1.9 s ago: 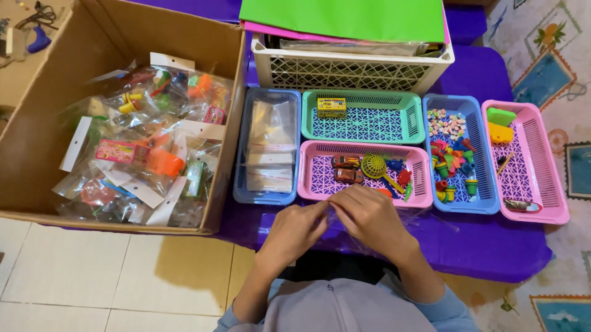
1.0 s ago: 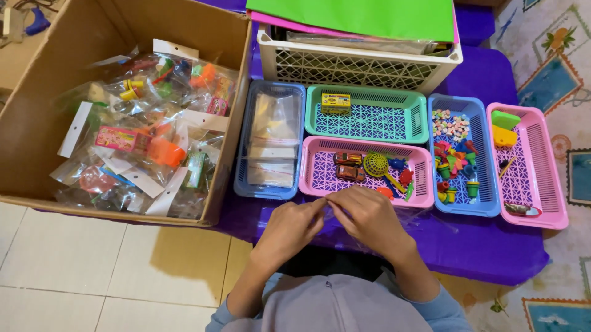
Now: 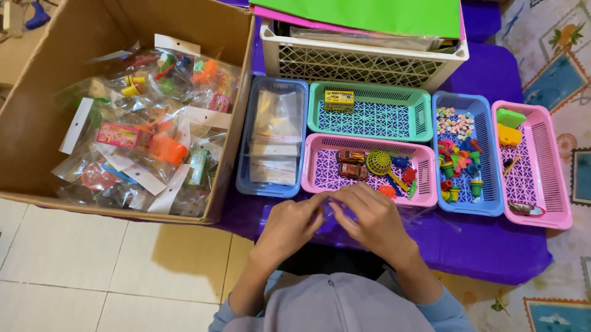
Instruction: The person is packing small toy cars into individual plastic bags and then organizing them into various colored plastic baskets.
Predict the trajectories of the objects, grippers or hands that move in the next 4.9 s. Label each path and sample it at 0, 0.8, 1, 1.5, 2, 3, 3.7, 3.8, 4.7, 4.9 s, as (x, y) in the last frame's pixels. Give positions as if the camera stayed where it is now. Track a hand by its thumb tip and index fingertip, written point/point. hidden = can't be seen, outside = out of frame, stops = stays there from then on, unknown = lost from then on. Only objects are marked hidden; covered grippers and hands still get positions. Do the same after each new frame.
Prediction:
clear bag with yellow toy skateboard: (327, 212) (325, 216) (325, 217) (323, 220) (330, 217) (313, 210) (311, 209) (314, 213) (324, 210) (329, 216)
left hand: (320, 213)/(329, 195) (319, 217)/(327, 200) (320, 219)/(326, 201) (319, 219)/(324, 197) (324, 219)/(332, 196) (311, 190)/(322, 177) (301, 187)/(311, 177) (301, 190)/(310, 178) (304, 186)/(310, 174) (313, 193)/(321, 180)
right hand: (332, 201)/(332, 197) (330, 201)/(328, 201) (328, 202)/(326, 201) (328, 203)/(325, 199) (335, 198)/(332, 198) (392, 181)/(392, 181) (375, 209)/(376, 209) (372, 212)/(373, 210) (387, 211)/(388, 203) (373, 216)/(373, 193)

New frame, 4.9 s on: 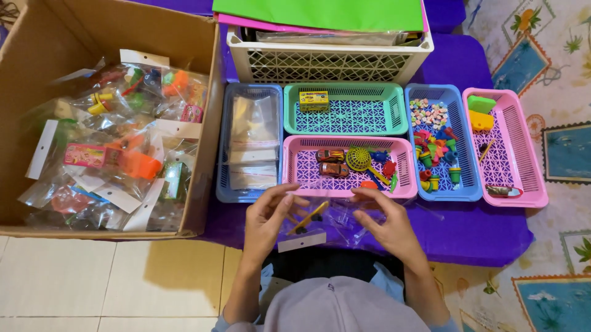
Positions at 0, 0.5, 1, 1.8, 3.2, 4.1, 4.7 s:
clear bag with yellow toy skateboard: (307, 219) (313, 236) (317, 244) (341, 232) (335, 229) (340, 226) (339, 237)
left hand: (290, 197)/(298, 184) (296, 202)/(303, 194) (298, 204)/(305, 196) (320, 180)/(326, 170) (315, 200)/(316, 204) (310, 209)/(314, 217) (307, 223)/(310, 232)
right hand: (353, 214)/(351, 191) (332, 206)/(330, 198) (329, 205)/(322, 197) (370, 182)/(356, 172) (372, 206)/(365, 208) (377, 209)/(368, 218) (368, 221)/(362, 230)

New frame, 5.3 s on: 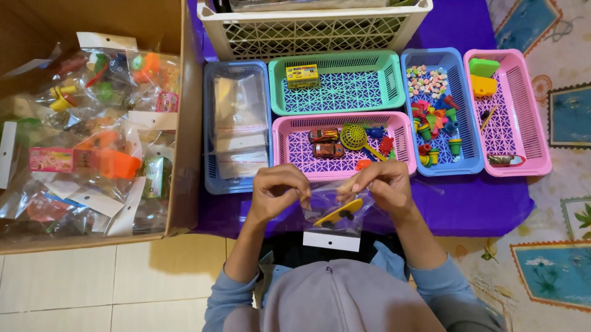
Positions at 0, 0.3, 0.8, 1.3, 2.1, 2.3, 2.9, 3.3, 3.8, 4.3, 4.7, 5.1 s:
clear bag with yellow toy skateboard: (335, 215) (334, 211) (331, 209) (327, 204) (324, 207) (316, 196) (320, 193) (314, 198) (298, 207) (304, 212) (301, 216) (290, 217)
left hand: (306, 189)/(305, 198) (303, 183)/(304, 191) (302, 178)/(302, 184) (300, 178)/(301, 185) (299, 184)/(300, 193) (288, 183)/(296, 186) (299, 176)/(297, 168) (294, 174)/(295, 170) (299, 190)/(298, 190) (296, 176)/(298, 182) (287, 174)/(292, 178) (298, 190)/(301, 188)
right hand: (366, 186)/(358, 192) (365, 179)/(357, 185) (364, 176)/(355, 181) (364, 177)/(356, 182) (375, 185)/(355, 189) (348, 182)/(344, 183) (328, 170)/(341, 155) (326, 178)/(328, 140) (310, 190)/(311, 193) (321, 178)/(312, 177) (320, 179)/(308, 171) (303, 194)/(300, 192)

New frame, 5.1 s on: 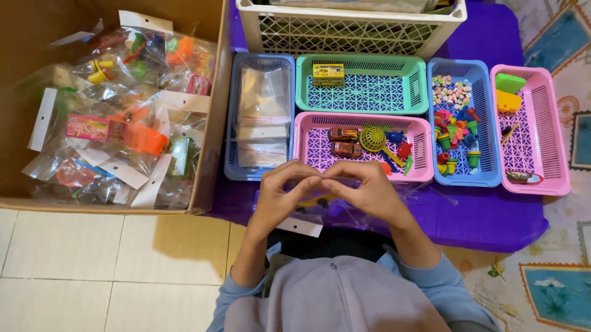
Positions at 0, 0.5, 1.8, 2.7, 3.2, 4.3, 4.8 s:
clear bag with yellow toy skateboard: (309, 204) (309, 204) (309, 209) (303, 161) (290, 122) (220, 125) (106, 69)
left hand: (320, 178)/(323, 176) (318, 189)/(319, 186) (288, 185)/(295, 184) (234, 189)/(208, 176) (206, 189)/(186, 179) (95, 180)/(83, 170) (102, 170)/(92, 159)
right hand: (325, 183)/(321, 181) (322, 191)/(319, 194) (313, 182)/(298, 185) (300, 161)/(293, 153) (296, 123)/(282, 121) (209, 131)/(198, 111) (182, 154)/(151, 130)

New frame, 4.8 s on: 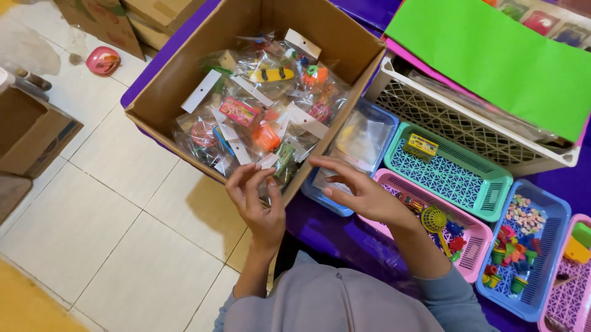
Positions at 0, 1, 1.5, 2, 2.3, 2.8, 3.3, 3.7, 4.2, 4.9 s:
left hand: (271, 178)/(273, 170) (352, 177)/(358, 163) (358, 196)/(350, 167) (356, 198)/(349, 170) (356, 193)/(342, 164) (344, 197)/(335, 175) (349, 196)/(347, 179) (350, 188)/(349, 171) (353, 186)/(353, 168) (362, 180)/(363, 161)
right hand: (325, 192)/(311, 162) (377, 187)/(374, 163) (378, 194)/(383, 171) (361, 200)/(358, 184) (361, 196)/(360, 178) (361, 203)/(361, 191) (360, 183)/(359, 176) (360, 179)/(362, 178) (362, 173)/(364, 167) (372, 167)/(368, 163)

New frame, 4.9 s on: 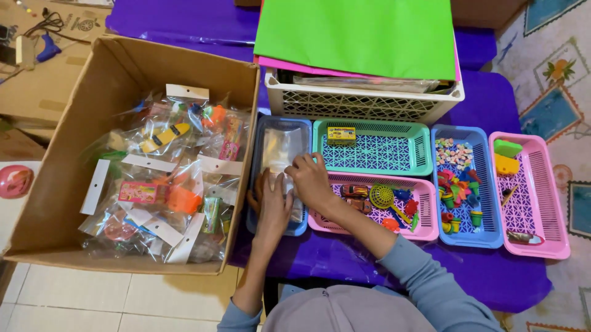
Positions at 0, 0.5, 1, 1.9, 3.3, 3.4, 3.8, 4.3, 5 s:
empty clear plastic bag: (282, 155) (286, 154) (286, 153) (286, 152) (288, 156) (290, 155) (292, 158) (297, 160) (343, 181)
left hand: (291, 193)/(283, 174) (290, 192)/(286, 173) (288, 184)/(287, 169) (288, 180)/(286, 165) (287, 176)/(287, 173) (287, 177)/(286, 171) (286, 175)/(285, 168) (286, 175)/(287, 172) (299, 174)/(305, 167)
right hand: (294, 176)/(289, 174) (291, 180)/(291, 170) (293, 180)/(292, 173) (291, 176)/(294, 173) (294, 177)/(295, 177) (295, 177)/(295, 179) (298, 182)/(298, 184) (320, 185)/(319, 185) (355, 186)/(352, 189)

